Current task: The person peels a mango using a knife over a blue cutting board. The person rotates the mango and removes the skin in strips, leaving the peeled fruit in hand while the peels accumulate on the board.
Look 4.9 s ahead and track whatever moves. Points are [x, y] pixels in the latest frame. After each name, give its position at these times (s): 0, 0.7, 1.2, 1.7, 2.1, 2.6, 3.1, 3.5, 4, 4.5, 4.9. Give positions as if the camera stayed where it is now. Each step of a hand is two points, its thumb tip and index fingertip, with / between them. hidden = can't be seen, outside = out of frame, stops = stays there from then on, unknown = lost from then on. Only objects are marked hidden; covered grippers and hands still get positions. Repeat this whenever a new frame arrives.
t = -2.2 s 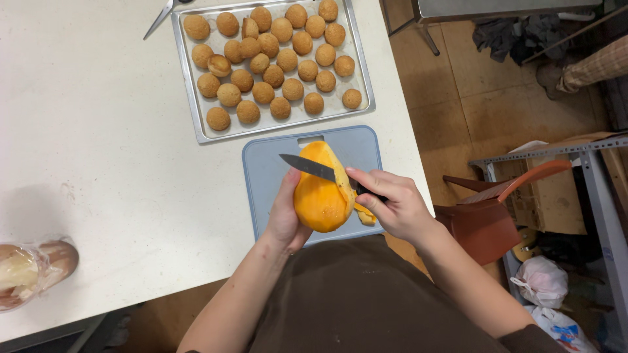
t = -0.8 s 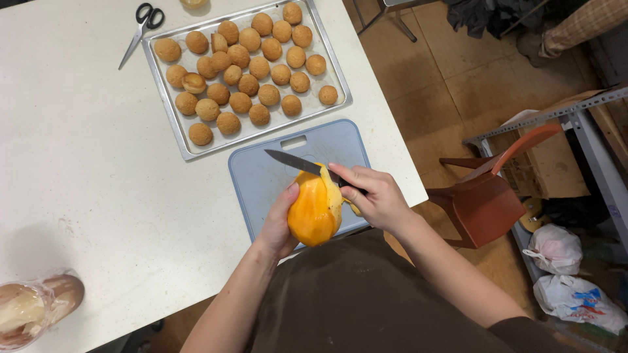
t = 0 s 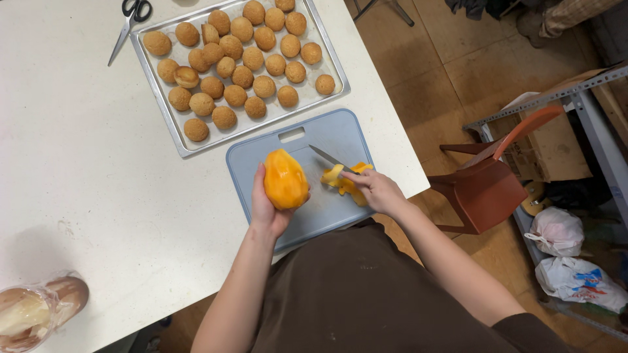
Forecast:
yellow mango: [286, 180] [306, 176] [310, 183] [296, 172] [302, 168] [307, 174] [307, 176] [307, 179] [308, 191] [303, 197] [306, 202]
black-handled serrated knife: [339, 164] [350, 148] [339, 137] [327, 191] [311, 192] [301, 195] [303, 185] [303, 173] stops
left hand: [260, 167]/[290, 164] [274, 164]/[305, 156] [279, 170]/[306, 162] [271, 159]/[304, 154] [271, 156]/[314, 153] [281, 163]/[313, 157] [285, 163]/[308, 157] [285, 168]/[302, 157] [290, 176]/[309, 160] [288, 187]/[305, 162] [290, 193]/[310, 169]
right hand: [361, 187]/[343, 172] [333, 188]/[342, 151] [327, 188]/[336, 149] [352, 212]/[344, 189] [335, 211]/[330, 185] [331, 206]/[321, 181] [341, 200]/[323, 176] [344, 197]/[324, 169] [343, 195]/[325, 168] [337, 195]/[322, 170] [334, 195]/[323, 170]

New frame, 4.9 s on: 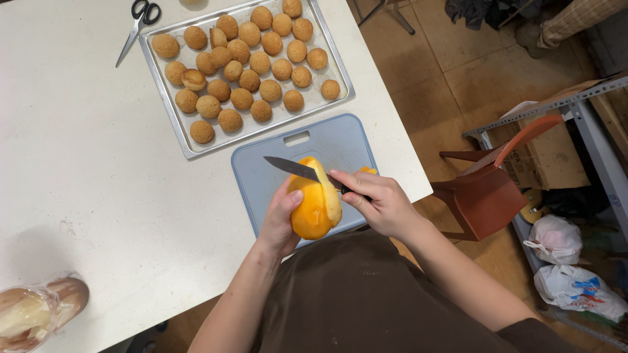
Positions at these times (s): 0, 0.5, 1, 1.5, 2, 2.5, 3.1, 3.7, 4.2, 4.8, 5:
yellow mango: [313, 201] [326, 213] [294, 181] [300, 173] [301, 166] [301, 166] [308, 165] [309, 171] [304, 173] [309, 180] [311, 181]
black-handled serrated knife: [312, 174] [323, 149] [344, 168] [325, 192] [320, 196] [316, 198] [317, 197] [311, 186] [307, 180] [310, 169] [311, 166]
left hand: [298, 191]/[317, 169] [318, 206]/[336, 183] [273, 166]/[303, 160] [274, 158]/[306, 154] [275, 156]/[308, 149] [272, 156]/[305, 150] [282, 156]/[312, 152] [285, 161]/[313, 153] [284, 166]/[304, 154] [294, 173]/[307, 154] [298, 175]/[308, 154]
right hand: [341, 195]/[331, 169] [352, 178]/[340, 155] [362, 187]/[351, 170] [351, 210]/[340, 193] [349, 210]/[336, 193] [348, 210]/[333, 194] [347, 206]/[333, 187] [346, 198]/[332, 178] [342, 201]/[327, 176] [345, 195]/[332, 171] [346, 194]/[334, 169]

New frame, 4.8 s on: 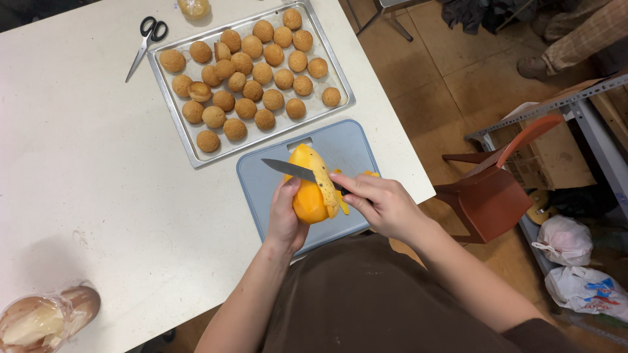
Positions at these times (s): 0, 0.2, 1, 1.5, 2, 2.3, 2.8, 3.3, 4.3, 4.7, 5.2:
yellow mango: [310, 185] [312, 186] [327, 202] [299, 191] [310, 192] [311, 194] [307, 197] [316, 207] [296, 205] [289, 196] [296, 183]
black-handled serrated knife: [310, 175] [311, 172] [323, 153] [343, 169] [321, 191] [319, 186] [323, 183] [316, 175] [346, 170] [351, 180] [331, 199]
left hand: [295, 178]/[308, 160] [299, 181]/[309, 160] [313, 200]/[323, 175] [285, 185]/[295, 167] [299, 188]/[304, 169] [299, 193]/[307, 170] [294, 194]/[306, 170] [305, 206]/[319, 176] [278, 197]/[309, 186] [265, 187]/[297, 179] [272, 177]/[301, 169]
right hand: [346, 199]/[332, 175] [347, 198]/[334, 174] [354, 181]/[343, 160] [363, 192]/[357, 164] [350, 210]/[340, 183] [348, 206]/[338, 179] [349, 201]/[341, 172] [349, 196]/[339, 167] [366, 191]/[353, 172] [368, 199]/[356, 177] [352, 218]/[348, 192]

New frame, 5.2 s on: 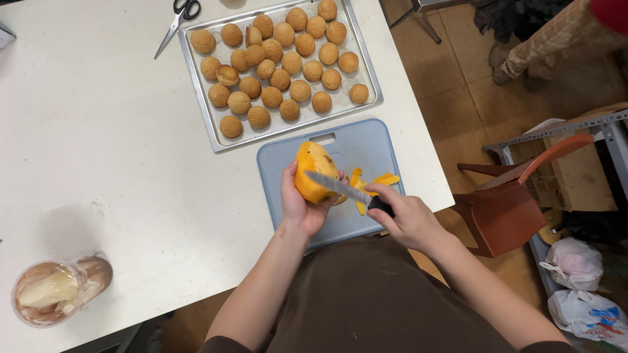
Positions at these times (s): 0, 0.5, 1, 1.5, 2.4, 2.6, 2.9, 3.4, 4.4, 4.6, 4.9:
yellow mango: [316, 173] [318, 170] [319, 169] [319, 170] [325, 175] [328, 178] [324, 176] [324, 184] [308, 177] [307, 176] [300, 174]
black-handled serrated knife: [349, 192] [336, 195] [337, 192] [333, 184] [334, 172] [336, 174] [337, 169] [335, 166] [361, 174] [363, 177] [364, 178]
left hand: [293, 164]/[322, 160] [296, 156]/[326, 154] [297, 156]/[326, 148] [296, 161]/[322, 152] [306, 167]/[318, 151] [310, 170]/[321, 151] [308, 170]/[315, 149] [308, 177]/[320, 154] [292, 170]/[311, 162] [293, 167]/[313, 157] [278, 164]/[312, 156]
right hand: [369, 213]/[367, 187] [354, 213]/[351, 180] [354, 209]/[348, 176] [354, 203]/[352, 170] [355, 197]/[352, 166] [357, 197]/[352, 165] [356, 193]/[354, 163] [356, 192]/[352, 163] [379, 198]/[372, 171] [382, 195]/[381, 178] [384, 194]/[385, 186]

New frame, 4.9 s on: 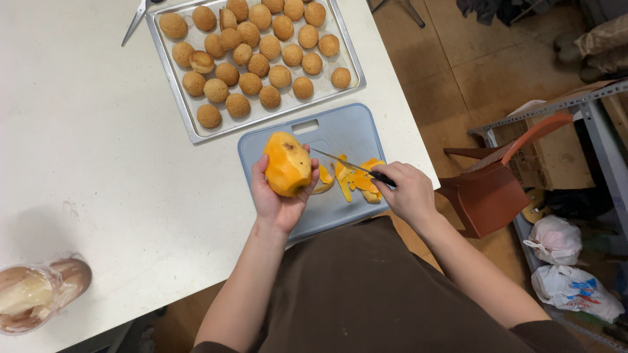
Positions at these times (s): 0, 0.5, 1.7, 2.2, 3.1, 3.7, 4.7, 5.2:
yellow mango: [287, 165] [291, 167] [308, 196] [327, 189] [333, 190] [335, 191] [336, 195] [342, 203]
black-handled serrated knife: [353, 167] [368, 172] [371, 163] [368, 201] [359, 212] [356, 208] [351, 191] [349, 189]
left hand: [264, 156]/[299, 146] [271, 159]/[298, 150] [290, 192]/[308, 179] [301, 186]/[333, 167] [306, 184]/[343, 166] [311, 184]/[341, 168] [318, 189]/[328, 169] [334, 202]/[328, 170]
right hand: [374, 182]/[375, 174] [379, 180]/[378, 171] [370, 185]/[388, 183] [394, 214]/[383, 186] [381, 221]/[371, 194] [385, 213]/[371, 188] [386, 204]/[368, 178] [383, 202]/[364, 176]

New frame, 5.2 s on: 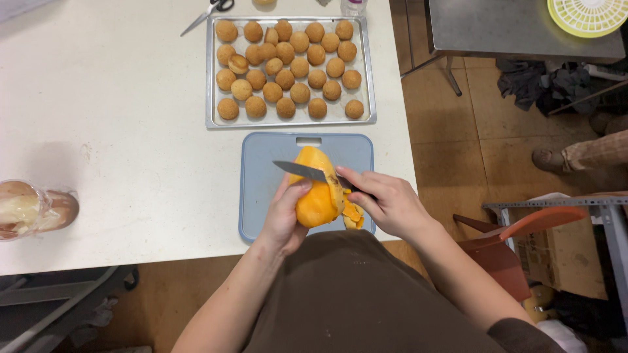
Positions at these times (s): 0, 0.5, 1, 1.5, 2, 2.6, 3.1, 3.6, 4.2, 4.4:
yellow mango: [315, 188] [311, 193] [324, 211] [298, 189] [305, 191] [310, 194] [309, 197] [308, 202] [301, 210] [317, 221]
black-handled serrated knife: [323, 176] [322, 172] [324, 156] [337, 170] [326, 183] [322, 182] [317, 175] [316, 176] [310, 176] [310, 162]
left hand: [306, 183]/[311, 158] [303, 188]/[312, 162] [322, 212]/[328, 176] [292, 184]/[292, 160] [306, 194]/[303, 168] [315, 202]/[311, 171] [315, 204]/[310, 169] [314, 215]/[313, 173] [305, 223]/[307, 179] [319, 243]/[325, 192]
right hand: [351, 197]/[339, 168] [347, 194]/[335, 166] [350, 179]/[338, 153] [355, 189]/[346, 163] [349, 200]/[345, 176] [347, 201]/[343, 176] [345, 194]/[341, 171] [345, 194]/[337, 173] [341, 196]/[331, 179] [341, 184]/[332, 170]

